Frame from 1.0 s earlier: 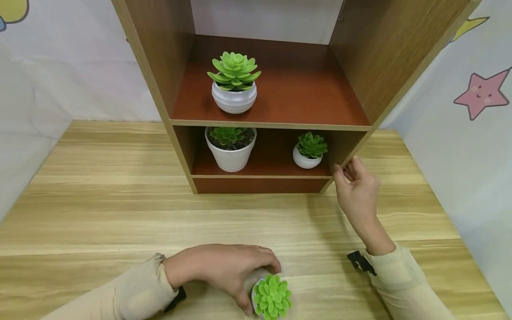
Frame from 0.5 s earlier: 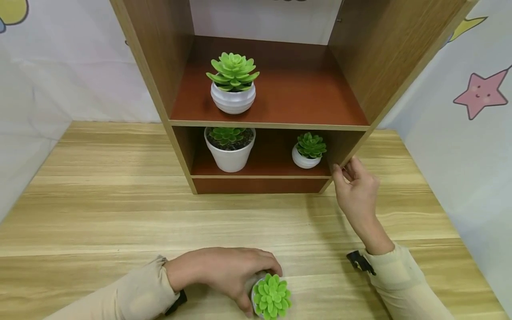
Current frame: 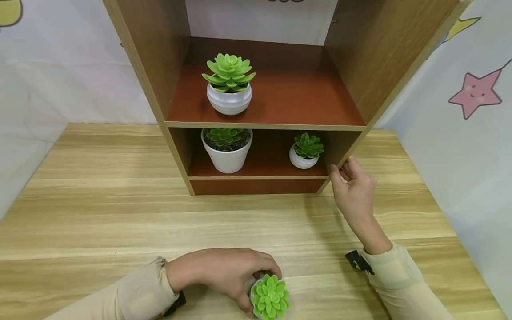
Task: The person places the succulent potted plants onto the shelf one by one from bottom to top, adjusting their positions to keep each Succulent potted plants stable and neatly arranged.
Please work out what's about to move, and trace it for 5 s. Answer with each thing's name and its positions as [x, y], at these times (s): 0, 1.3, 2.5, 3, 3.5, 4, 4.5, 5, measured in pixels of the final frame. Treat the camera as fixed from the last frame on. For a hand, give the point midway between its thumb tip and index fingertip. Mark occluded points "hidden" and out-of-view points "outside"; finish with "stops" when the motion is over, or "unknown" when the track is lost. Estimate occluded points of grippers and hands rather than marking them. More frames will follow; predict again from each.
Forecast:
light green succulent in ribbed white pot: [269, 297] [270, 297] [275, 278] [277, 269] [278, 262] [279, 252] [280, 242] [280, 230]
left hand: [263, 295] [263, 299] [269, 279] [271, 270] [274, 263] [274, 254] [276, 243] [276, 230]

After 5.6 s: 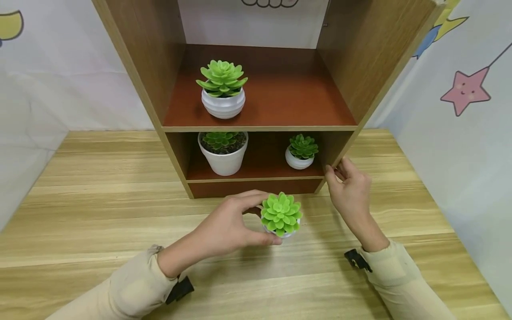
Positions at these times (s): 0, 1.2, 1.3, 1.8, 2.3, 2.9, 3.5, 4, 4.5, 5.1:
light green succulent in ribbed white pot: [281, 216] [285, 206] [285, 205] [287, 199] [289, 194] [290, 186] [299, 176] [302, 163] [303, 159] [308, 149]
left hand: [277, 219] [278, 210] [278, 208] [282, 206] [284, 201] [287, 197] [295, 185] [298, 173] [299, 169] [305, 157]

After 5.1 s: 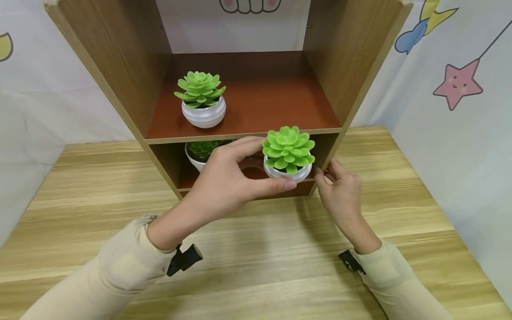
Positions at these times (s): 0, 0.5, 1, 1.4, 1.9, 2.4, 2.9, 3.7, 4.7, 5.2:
light green succulent in ribbed white pot: [288, 155] [291, 147] [293, 142] [296, 135] [295, 127] [299, 121] [299, 113] [300, 104] [304, 95] [304, 95]
left hand: [285, 163] [287, 157] [290, 152] [292, 145] [293, 136] [296, 130] [297, 123] [298, 114] [302, 105] [302, 105]

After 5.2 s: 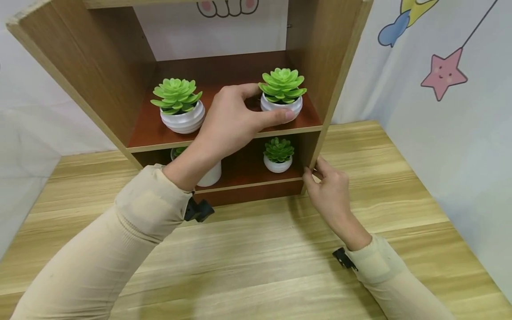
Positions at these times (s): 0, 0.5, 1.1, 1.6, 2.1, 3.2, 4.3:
left hand: [281, 104] [281, 107] [284, 107] [282, 108] [282, 109] [275, 105] [256, 122]

